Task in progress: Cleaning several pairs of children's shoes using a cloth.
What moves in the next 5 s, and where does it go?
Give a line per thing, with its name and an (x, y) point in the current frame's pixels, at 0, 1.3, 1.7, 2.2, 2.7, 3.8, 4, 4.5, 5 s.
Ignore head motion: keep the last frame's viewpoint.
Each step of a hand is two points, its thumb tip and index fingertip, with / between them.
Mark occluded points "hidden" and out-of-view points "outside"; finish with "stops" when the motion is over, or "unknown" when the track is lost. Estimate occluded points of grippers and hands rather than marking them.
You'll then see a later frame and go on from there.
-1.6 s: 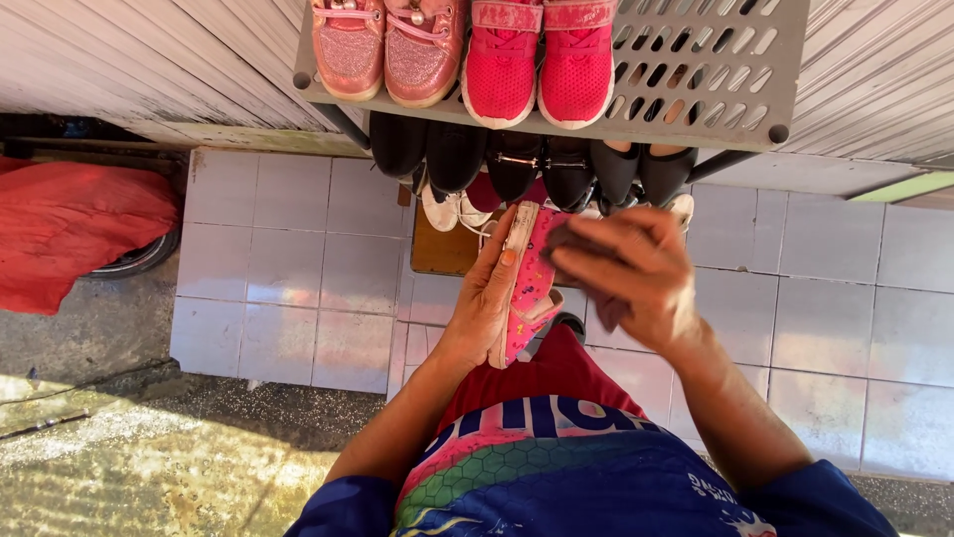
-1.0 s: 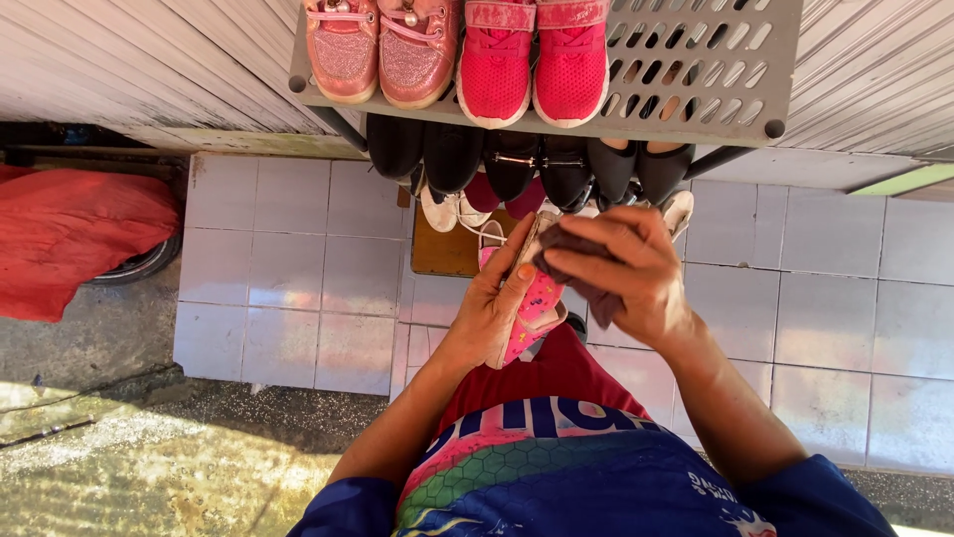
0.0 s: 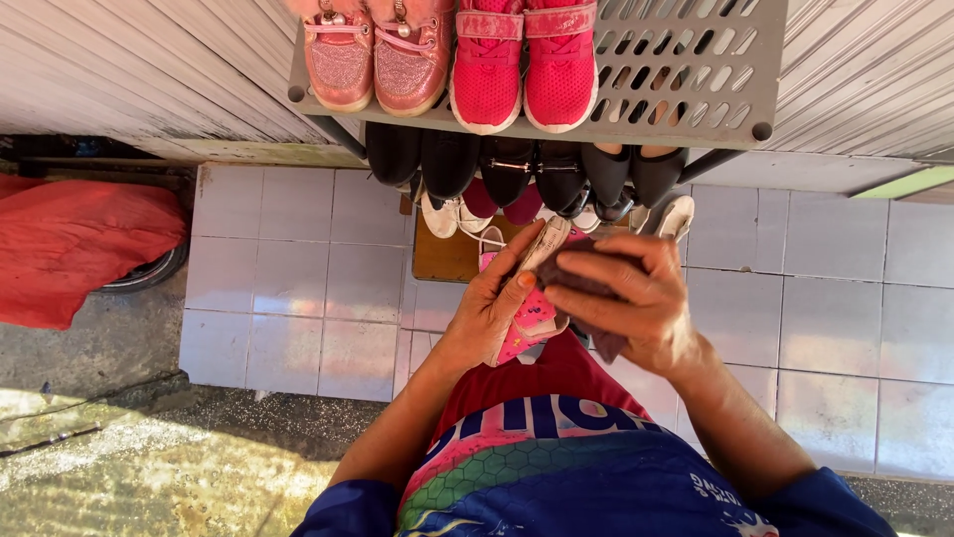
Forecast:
pink slip-on shoe with pony print: (534, 301) (529, 300) (522, 295) (515, 293) (499, 280) (452, 247) (450, 249) (457, 260) (485, 274)
dark brown cloth: (587, 286) (609, 265) (600, 270) (594, 267) (569, 298) (524, 325) (525, 322) (533, 327) (559, 322)
left hand: (533, 273)/(541, 222) (519, 268)/(531, 232) (490, 243)/(516, 264) (494, 240)/(519, 255) (463, 249)/(494, 253) (421, 243)/(420, 233) (426, 238)/(411, 230) (406, 245)/(435, 230) (445, 242)/(485, 242)
right hand: (579, 337)/(546, 293) (584, 265)/(573, 248) (576, 266)/(577, 232) (565, 261)/(560, 229) (543, 294)/(532, 273) (502, 335)/(484, 319) (509, 327)/(490, 310) (527, 336)/(500, 323) (540, 340)/(521, 319)

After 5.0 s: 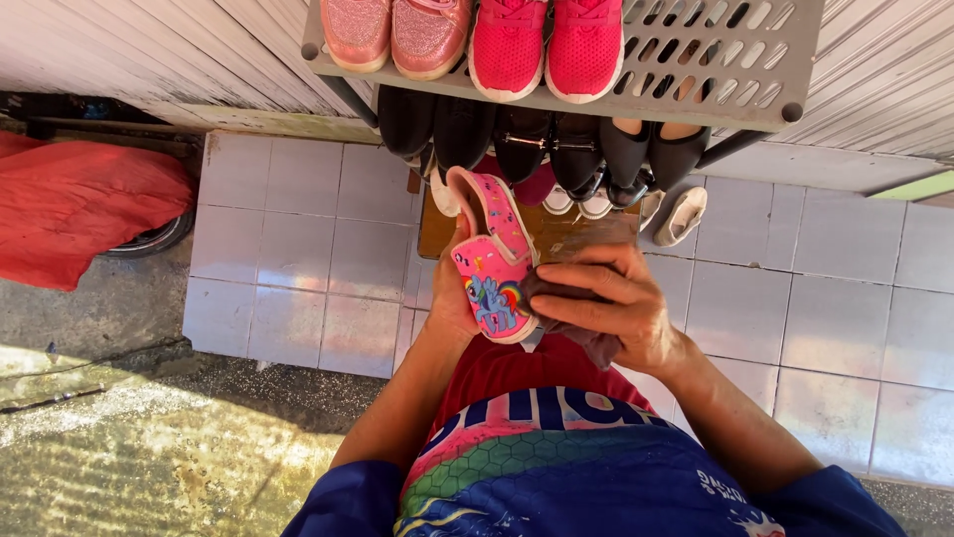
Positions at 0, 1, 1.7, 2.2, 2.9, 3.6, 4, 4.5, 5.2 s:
pink slip-on shoe with pony print: (493, 257) (505, 272) (511, 276) (513, 289) (519, 303) (541, 249) (534, 226) (543, 225) (556, 247)
dark brown cloth: (571, 306) (571, 293) (555, 298) (554, 304) (562, 298) (595, 240) (607, 248) (639, 201) (626, 226)
left hand: (455, 222)/(496, 225) (501, 246)/(522, 240) (517, 244)/(535, 228) (511, 246)/(533, 234) (527, 259)/(550, 257) (502, 251)/(516, 207) (548, 299)/(506, 192) (562, 302)/(526, 181) (567, 316)/(552, 219)
right hand: (551, 324)/(532, 301) (582, 357)/(530, 295) (561, 348)/(516, 300) (559, 363)/(515, 314) (545, 333)/(525, 322) (575, 231)/(574, 194) (586, 248)/(573, 223) (626, 197)/(607, 185) (603, 233)/(585, 210)

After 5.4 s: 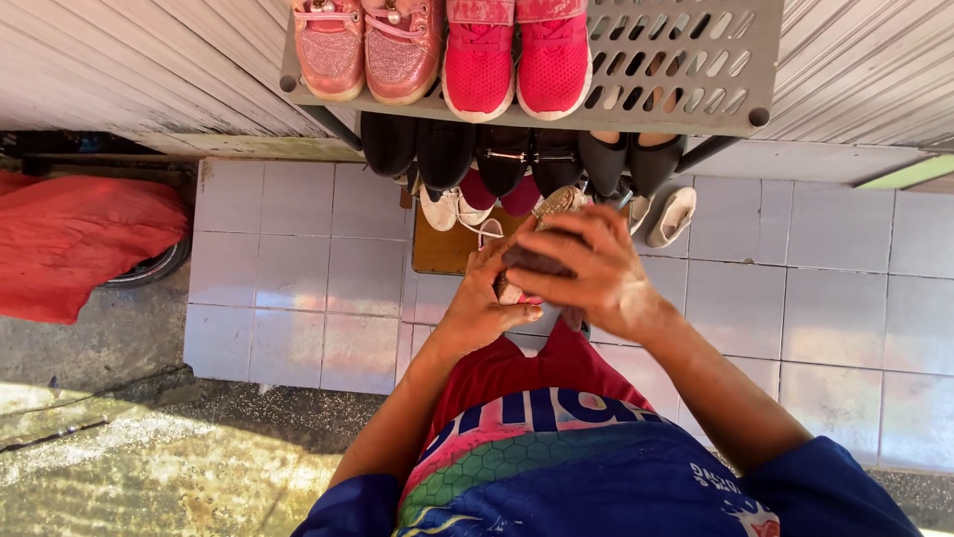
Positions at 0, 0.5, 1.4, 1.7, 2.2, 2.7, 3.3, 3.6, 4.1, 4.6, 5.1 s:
pink slip-on shoe with pony print: (534, 246) (547, 259) (538, 257) (522, 246) (516, 229) (460, 219) (478, 242) (486, 247) (495, 244) (496, 255) (489, 244)
dark brown cloth: (540, 268) (622, 224) (600, 218) (552, 283) (546, 262) (557, 280) (550, 267) (544, 260) (560, 258) (581, 243) (548, 258)
left hand: (550, 321)/(535, 230) (531, 334)/(538, 234) (526, 275)/(522, 214) (524, 273)/(501, 208) (528, 266)/(487, 193) (464, 243)/(429, 196) (444, 245)/(473, 228) (448, 245)/(483, 240) (462, 242)/(492, 241) (467, 241)/(500, 242) (455, 241)/(463, 208)
right hand: (529, 287)/(506, 270) (604, 216)/(601, 185) (582, 210)/(574, 189) (536, 273)/(517, 259) (530, 258)/(513, 239) (542, 289)/(527, 264) (537, 276)/(513, 246) (541, 269)/(517, 252) (553, 270)/(530, 249) (562, 247)/(551, 224) (541, 269)/(518, 248)

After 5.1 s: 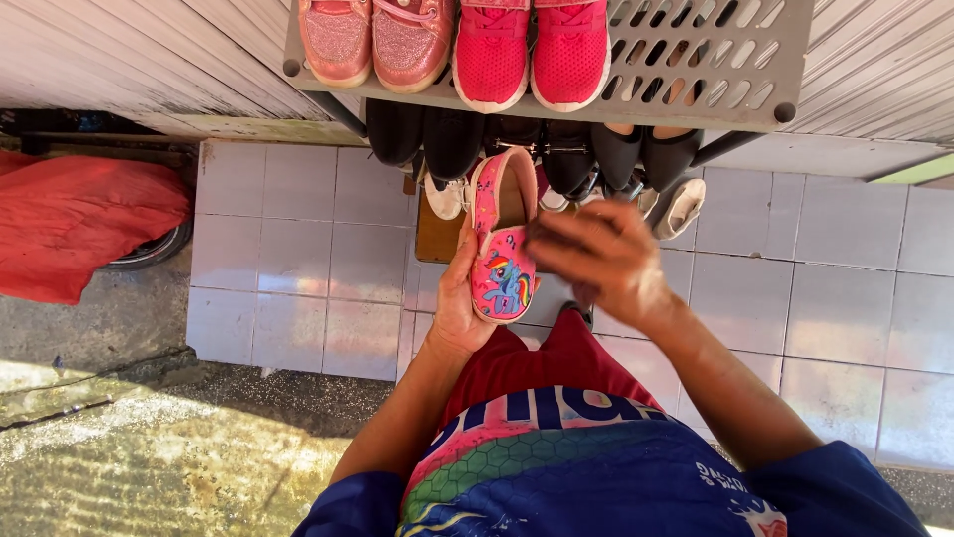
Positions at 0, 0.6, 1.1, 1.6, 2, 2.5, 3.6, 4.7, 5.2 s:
pink slip-on shoe with pony print: (502, 237) (501, 237) (508, 237) (510, 240) (507, 245) (509, 246) (522, 258) (533, 277) (550, 264)
dark brown cloth: (566, 254) (588, 244) (587, 248) (591, 252) (575, 248) (571, 250) (616, 238) (665, 222) (642, 218)
left hand: (469, 234)/(476, 200) (478, 235)/(466, 200) (497, 237)/(473, 192) (498, 241)/(476, 197) (485, 241)/(477, 208) (480, 239)/(492, 217) (489, 238)/(533, 252) (504, 266)/(535, 242) (532, 271)/(535, 225)
right hand: (560, 265)/(535, 243) (572, 247)/(557, 229) (574, 257)/(560, 231) (572, 260)/(562, 232) (559, 262)/(544, 233) (552, 256)/(536, 230) (599, 243)/(586, 214) (638, 217)/(629, 192) (627, 219)/(619, 197)

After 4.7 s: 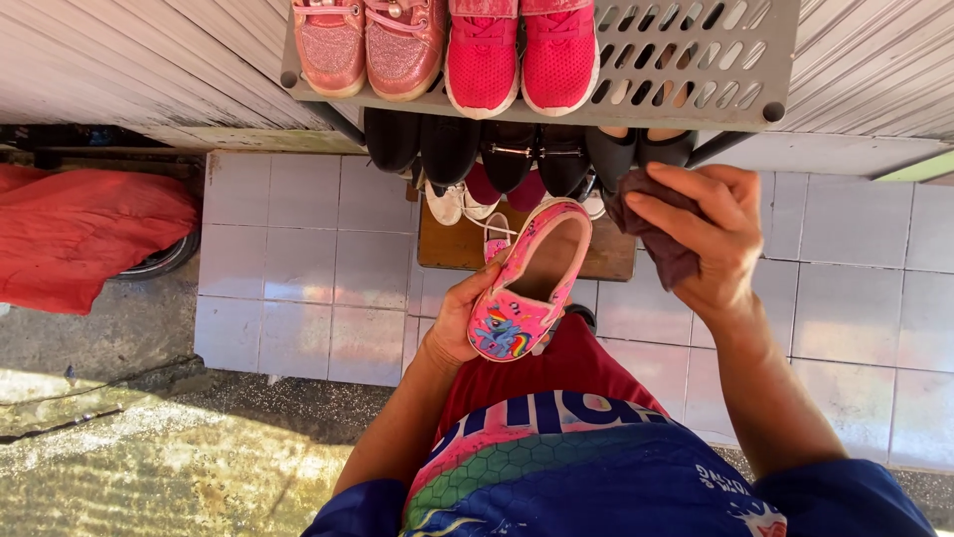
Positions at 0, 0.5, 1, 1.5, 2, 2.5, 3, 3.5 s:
pink slip-on shoe with pony print: (531, 280) (546, 267) (547, 264) (556, 272) (547, 283) (535, 291) (529, 289) (528, 272)
dark brown cloth: (656, 224) (635, 220) (631, 234) (651, 218) (636, 239) (628, 257) (635, 233) (579, 307)
left hand: (501, 269)/(532, 246) (529, 274)/(532, 229) (539, 285)/(535, 232) (540, 298)/(539, 241) (510, 297)/(521, 253) (504, 267)/(560, 277) (497, 267)/(555, 282) (487, 278)/(502, 275)
right hand: (629, 219)/(620, 195) (620, 221)/(613, 199) (613, 228)/(607, 218) (628, 214)/(619, 198) (609, 230)/(601, 214) (601, 258)/(593, 240) (615, 224)/(608, 205) (580, 337)/(543, 307)

